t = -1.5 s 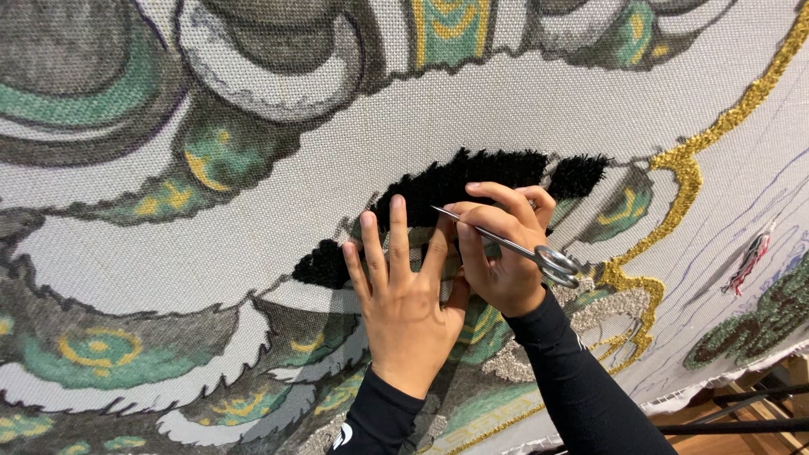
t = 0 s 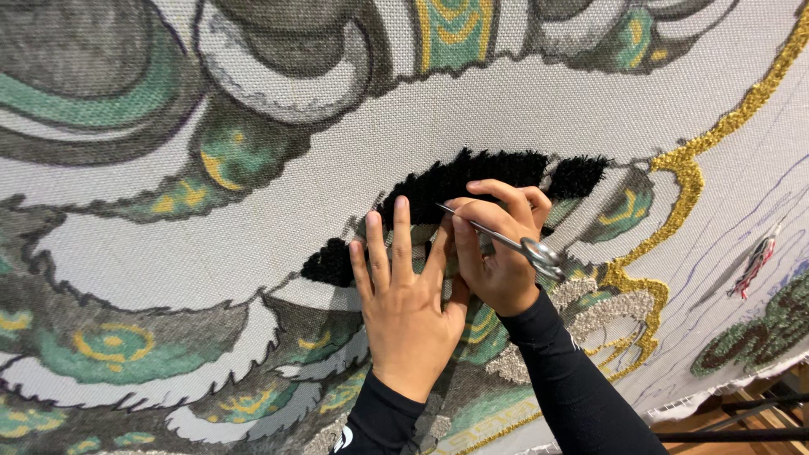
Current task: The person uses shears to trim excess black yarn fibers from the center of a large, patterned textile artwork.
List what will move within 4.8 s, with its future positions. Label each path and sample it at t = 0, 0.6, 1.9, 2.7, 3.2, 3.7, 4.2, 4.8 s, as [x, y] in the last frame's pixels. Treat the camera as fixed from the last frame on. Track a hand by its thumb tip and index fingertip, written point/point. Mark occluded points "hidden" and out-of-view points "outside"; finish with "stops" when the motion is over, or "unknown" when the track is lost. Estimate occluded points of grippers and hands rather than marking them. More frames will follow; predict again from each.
silver metal scissors: [511, 241] [578, 240] [595, 246] [587, 240] [596, 240] [583, 241] [560, 212] [544, 207]
left hand: [465, 283]/[447, 226] [467, 279]/[432, 233] [500, 276]/[490, 204] [487, 269]/[466, 208] [483, 276]/[468, 219] [459, 209]/[446, 162] [454, 187]/[447, 147] [456, 189]/[447, 148]
right hand: [459, 214]/[459, 210] [530, 222]/[526, 214] [574, 243]/[568, 230] [567, 236]/[564, 225] [572, 235]/[570, 222] [533, 225]/[544, 204] [509, 195]/[514, 177] [489, 188]/[483, 172]

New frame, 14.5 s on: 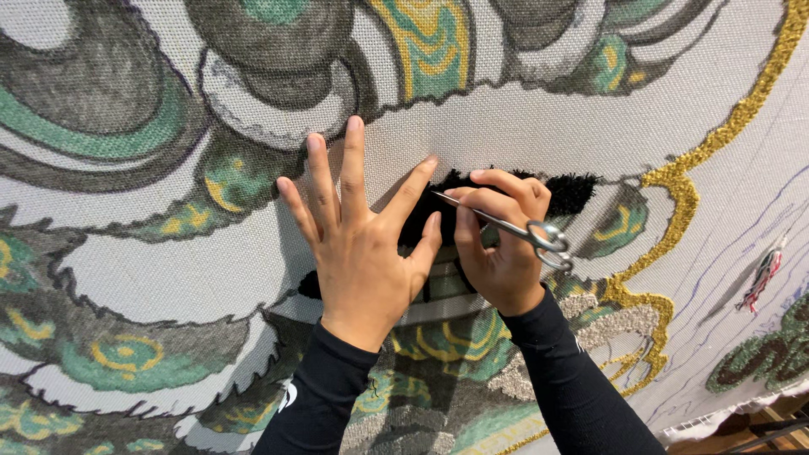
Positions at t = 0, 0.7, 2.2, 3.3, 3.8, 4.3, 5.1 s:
silver metal scissors: [509, 226] [519, 232] [526, 234] [521, 233] [526, 237] [512, 235] [516, 234]
right hand: [466, 203]/[463, 198] [472, 206]/[474, 203] [477, 209]/[479, 205] [473, 209]/[477, 205] [477, 212]/[482, 210] [465, 210]/[462, 205] [467, 209]/[467, 206]

